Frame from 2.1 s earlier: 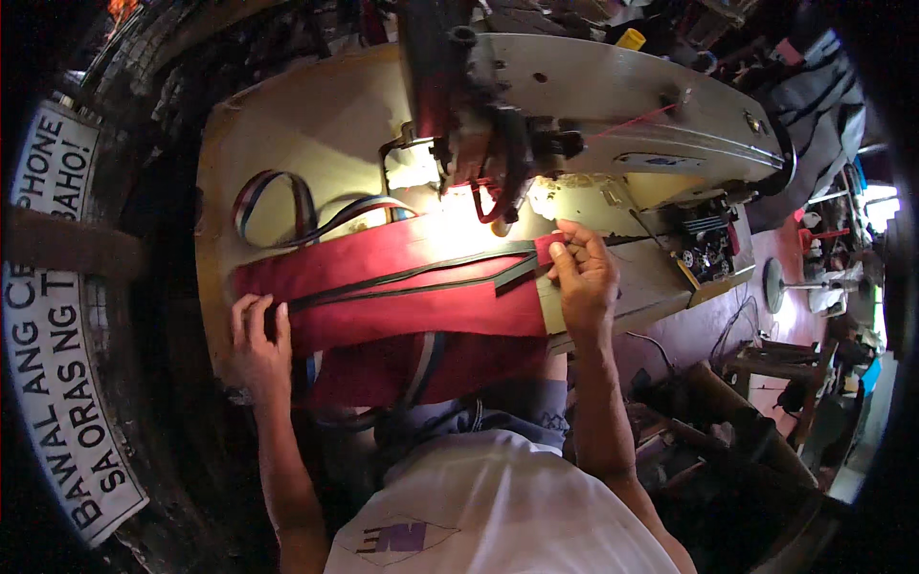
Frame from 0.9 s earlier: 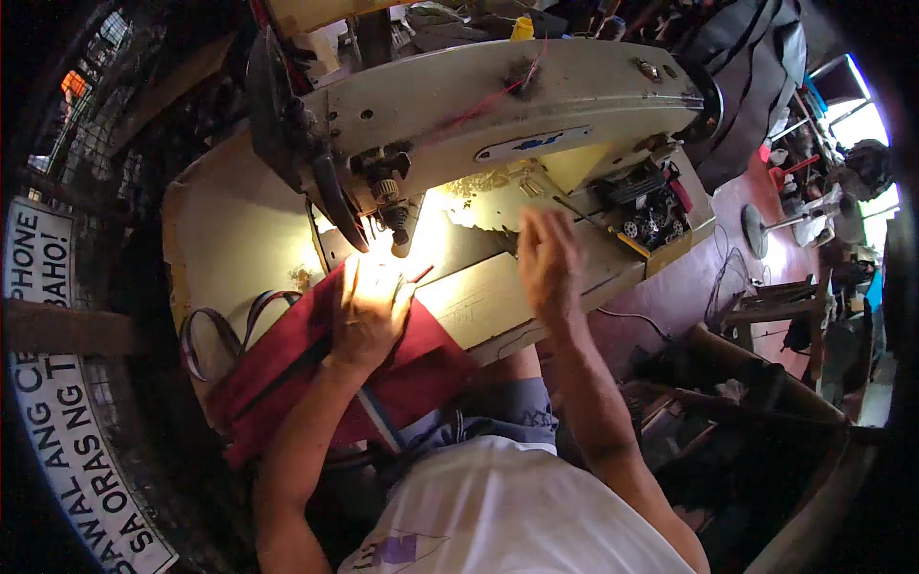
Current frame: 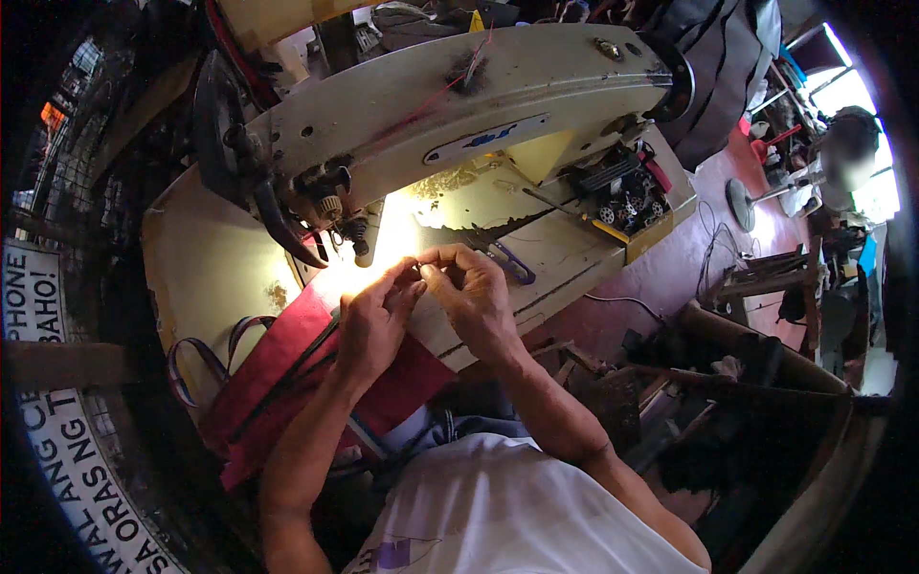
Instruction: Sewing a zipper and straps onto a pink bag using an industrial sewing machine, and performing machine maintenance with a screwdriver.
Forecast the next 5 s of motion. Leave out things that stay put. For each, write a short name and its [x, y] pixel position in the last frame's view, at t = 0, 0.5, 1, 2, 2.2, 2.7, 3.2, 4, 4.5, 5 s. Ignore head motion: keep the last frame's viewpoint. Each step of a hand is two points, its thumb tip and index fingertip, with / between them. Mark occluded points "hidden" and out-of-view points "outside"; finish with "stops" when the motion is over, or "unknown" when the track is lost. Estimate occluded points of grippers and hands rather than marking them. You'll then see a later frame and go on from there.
yellow and black screwdriver: [589, 220] [589, 220] [587, 224] [380, 307] [367, 304] [363, 298] [359, 293] [299, 314] stops
left hand: [415, 288]/[410, 258] [410, 269]/[401, 268] [401, 274]/[396, 270] [356, 307]/[351, 307] [356, 305]/[352, 306] [354, 304]/[351, 304] [357, 304]/[352, 304] [336, 313]/[331, 315] stops
right hand: [428, 272]/[426, 260] [602, 238]/[608, 214] [612, 252]/[613, 226] [380, 320]/[376, 286] [363, 315]/[357, 282] [350, 311]/[347, 277] [337, 306]/[338, 269] [254, 337]/[281, 310] [257, 310]/[280, 285] [261, 312]/[284, 285]

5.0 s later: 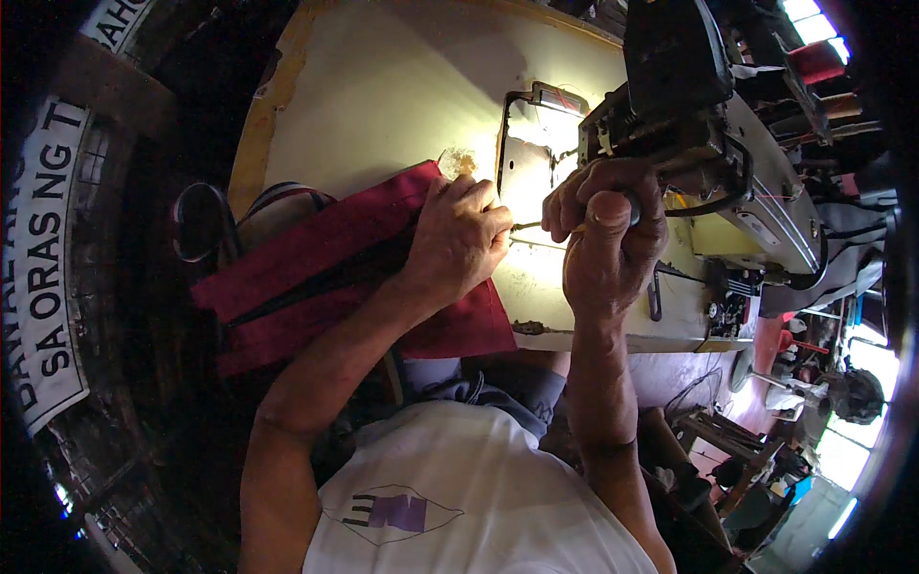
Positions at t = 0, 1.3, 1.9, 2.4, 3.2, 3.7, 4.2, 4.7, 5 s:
yellow and black screwdriver: [567, 218] [535, 197] [588, 283] hidden hidden [650, 316] [622, 241] [605, 232] [603, 235]
left hand: [497, 233]/[499, 231] [503, 247]/[503, 240] [513, 247]/[513, 241] [508, 230]/[512, 224] [533, 238]/[527, 239] [497, 227]/[501, 219] [505, 234]/[501, 230] stops
right hand: [598, 200]/[588, 185] [634, 160]/[603, 189] [696, 358]/[649, 342] [608, 286]/[617, 274] [550, 246]/[546, 227] [673, 260]/[666, 217] [732, 198]/[689, 146] [692, 175]/[664, 146] [700, 176]/[663, 144]

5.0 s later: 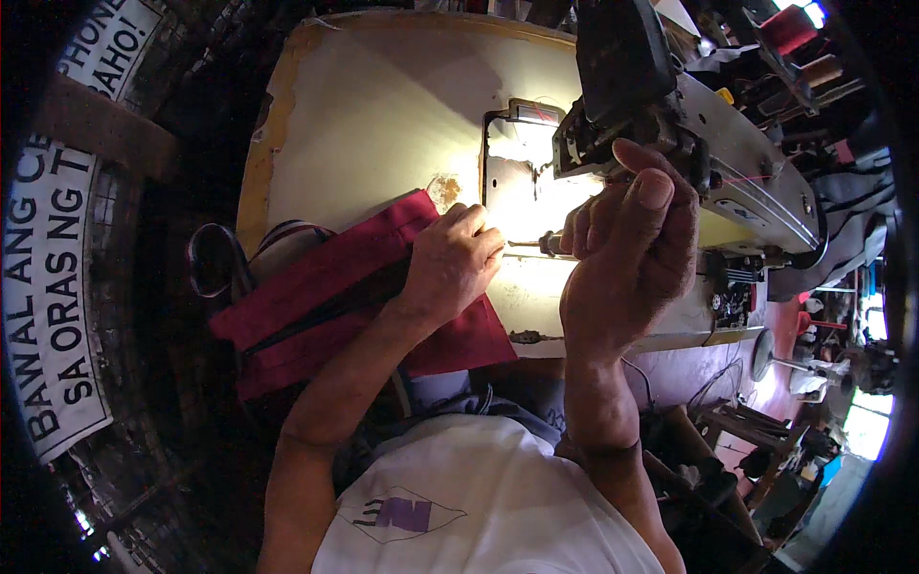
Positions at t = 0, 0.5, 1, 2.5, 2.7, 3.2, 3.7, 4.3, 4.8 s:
yellow and black screwdriver: [559, 244] [554, 239] [528, 230] [682, 253] [687, 263] [684, 263] [617, 315] [577, 305] [677, 250]
left hand: [497, 253]/[496, 246] [495, 256]/[494, 248] [497, 263]/[494, 259] [493, 210]/[488, 212] [496, 211]/[493, 211] [525, 229]/[522, 215] [526, 224]/[519, 212] [525, 214]/[518, 213] [500, 178]/[507, 184]
right hand: [655, 173]/[619, 146] [635, 162]/[604, 142] [629, 190]/[617, 170] [667, 273]/[680, 257] [578, 281]/[583, 270] [681, 276]/[694, 263] [617, 333]/[629, 304] [565, 336]/[584, 299] [663, 278]/[680, 252]

